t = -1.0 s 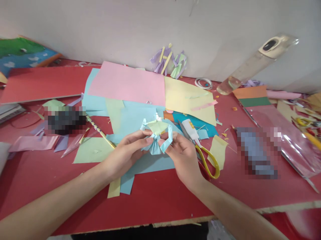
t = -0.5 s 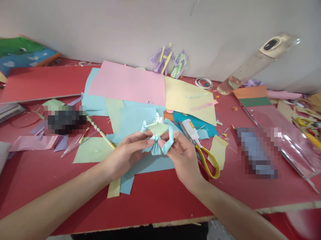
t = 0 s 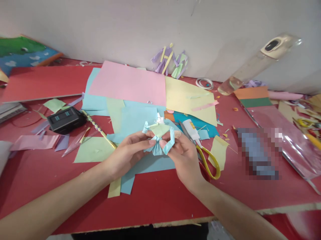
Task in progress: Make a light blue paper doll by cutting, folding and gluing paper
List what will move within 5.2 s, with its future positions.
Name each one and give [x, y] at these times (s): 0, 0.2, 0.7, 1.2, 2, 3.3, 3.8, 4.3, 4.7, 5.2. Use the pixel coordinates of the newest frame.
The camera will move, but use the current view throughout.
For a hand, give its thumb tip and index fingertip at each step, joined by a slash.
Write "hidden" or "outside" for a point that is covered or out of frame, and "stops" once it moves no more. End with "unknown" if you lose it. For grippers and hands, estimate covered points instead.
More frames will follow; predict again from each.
light blue and green paper doll: [159, 137] [158, 137] [158, 139] [158, 140] [159, 140] [161, 137] [157, 138] [148, 133] [146, 129] [146, 129]
left hand: [156, 140]/[156, 139] [156, 141]/[154, 140] [156, 140]/[153, 143] [156, 144]/[151, 146] [157, 143]/[153, 145] [149, 133]/[145, 128] [150, 139]/[149, 132] [146, 132]/[142, 128] [143, 129]/[138, 121] [143, 129]/[140, 122]
right hand: [161, 142]/[163, 140] [161, 142]/[163, 141] [159, 144]/[162, 142] [160, 145]/[164, 146] [159, 147]/[162, 150] [162, 140]/[166, 139] [159, 143]/[161, 138] [167, 138]/[164, 139] [164, 141]/[167, 147] [165, 139]/[164, 142]

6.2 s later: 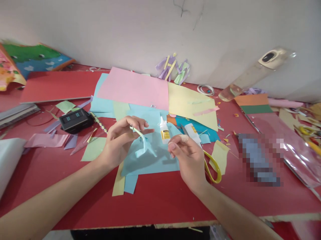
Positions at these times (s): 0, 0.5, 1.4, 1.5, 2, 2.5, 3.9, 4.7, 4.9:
light blue and green paper doll: [144, 141] [150, 132] [152, 133] [152, 133] [152, 134] [159, 142] [151, 144] [155, 144] [158, 141]
left hand: [142, 132]/[139, 133] [145, 128]/[142, 124] [148, 129]/[142, 113] [148, 130]/[143, 114] [148, 132]/[144, 117] [153, 142]/[153, 129] [148, 143]/[143, 156] [148, 140]/[146, 155] [143, 129]/[153, 131]
right hand: [169, 142]/[172, 147] [168, 140]/[169, 143] [167, 140]/[163, 138] [167, 140]/[162, 139] [163, 144]/[161, 143] [161, 148]/[163, 148] [167, 142]/[168, 140] [162, 148]/[163, 137] [164, 145]/[167, 139]

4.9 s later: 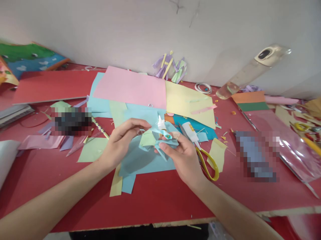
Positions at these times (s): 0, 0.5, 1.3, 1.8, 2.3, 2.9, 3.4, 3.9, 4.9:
light blue and green paper doll: [155, 140] [159, 136] [159, 139] [158, 140] [159, 143] [150, 155] stops
small white glue bottle with yellow label: [161, 125] [161, 125] [161, 125] [161, 125] [161, 125] [161, 125] [162, 128] [171, 112] [171, 112]
cut piece of light blue paper: hidden hidden hidden hidden hidden [174, 136] [172, 133] [170, 130] [171, 134]
left hand: [139, 128]/[150, 131] [157, 146]/[152, 124] [154, 144]/[152, 125] [153, 146]/[153, 126] [149, 144]/[154, 130] [144, 146]/[146, 157] [141, 131]/[153, 134] [145, 137]/[154, 136] [150, 137]/[158, 139]
right hand: [161, 144]/[164, 138] [164, 140]/[168, 137] [161, 145]/[165, 139] [160, 146]/[165, 139] [159, 149]/[163, 142] [185, 132]/[186, 135] [163, 138]/[160, 131] [167, 136]/[169, 128] [184, 125]/[181, 125]

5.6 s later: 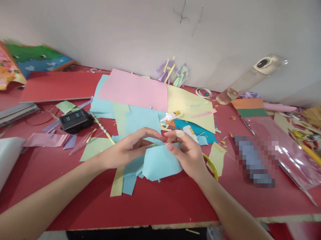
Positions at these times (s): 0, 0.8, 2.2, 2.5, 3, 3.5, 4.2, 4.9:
light blue and green paper doll: [140, 173] [140, 173] [148, 158] [147, 161] [146, 162] stops
cut piece of light blue paper: [161, 162] [159, 158] [163, 134] [155, 137] [153, 138] [154, 138] [151, 137] [150, 144]
left hand: [152, 145]/[165, 139] [152, 146]/[162, 135] [151, 150]/[154, 126] [152, 148]/[153, 141] [151, 147]/[155, 141] [148, 145]/[152, 152] [153, 142]/[149, 146] [151, 139]/[152, 130]
right hand: [167, 143]/[165, 136] [161, 144]/[163, 135] [173, 137]/[178, 130] [167, 142]/[171, 138] [164, 144]/[166, 134] [167, 140]/[170, 136] [162, 142]/[162, 136] [156, 151]/[159, 147]

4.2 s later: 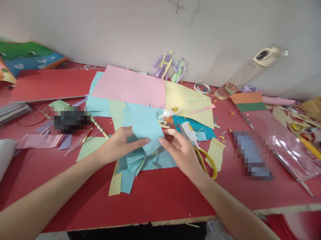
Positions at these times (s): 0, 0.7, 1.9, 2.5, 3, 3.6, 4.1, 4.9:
cut piece of light blue paper: [148, 135] [148, 142] [149, 127] [153, 126] [153, 132] [153, 147] [147, 155] [146, 155]
left hand: [150, 140]/[147, 143] [149, 137]/[149, 128] [143, 128]/[146, 124] [146, 134]/[151, 123] [150, 141]/[156, 127] [148, 136]/[148, 132] [148, 137]/[145, 136] [149, 137]/[145, 139]
right hand: [160, 139]/[160, 133] [154, 149]/[157, 144] [167, 134]/[169, 125] [175, 129]/[178, 122] [177, 127]/[177, 125] [171, 130]/[171, 130] [164, 136]/[164, 135] [161, 137]/[161, 136]

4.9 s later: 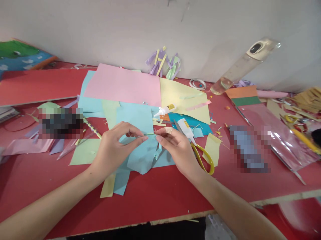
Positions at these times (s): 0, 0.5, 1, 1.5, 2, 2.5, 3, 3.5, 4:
cut piece of light blue paper: [142, 155] [142, 155] [141, 155] [141, 159] [141, 162] stops
left hand: [144, 136]/[140, 139] [145, 137]/[141, 139] [146, 135]/[141, 138] [148, 141]/[150, 138] [146, 141]/[148, 142] [146, 143]/[149, 144] [146, 145]/[150, 146] [147, 139]/[146, 140] [146, 139]/[147, 140]
right hand: [157, 136]/[157, 134] [156, 138]/[155, 135] [155, 138]/[154, 136] [153, 141]/[153, 138] [153, 141]/[152, 139] [153, 141]/[152, 139] [153, 144]/[152, 142] [154, 138]/[153, 142] [156, 137]/[157, 143]

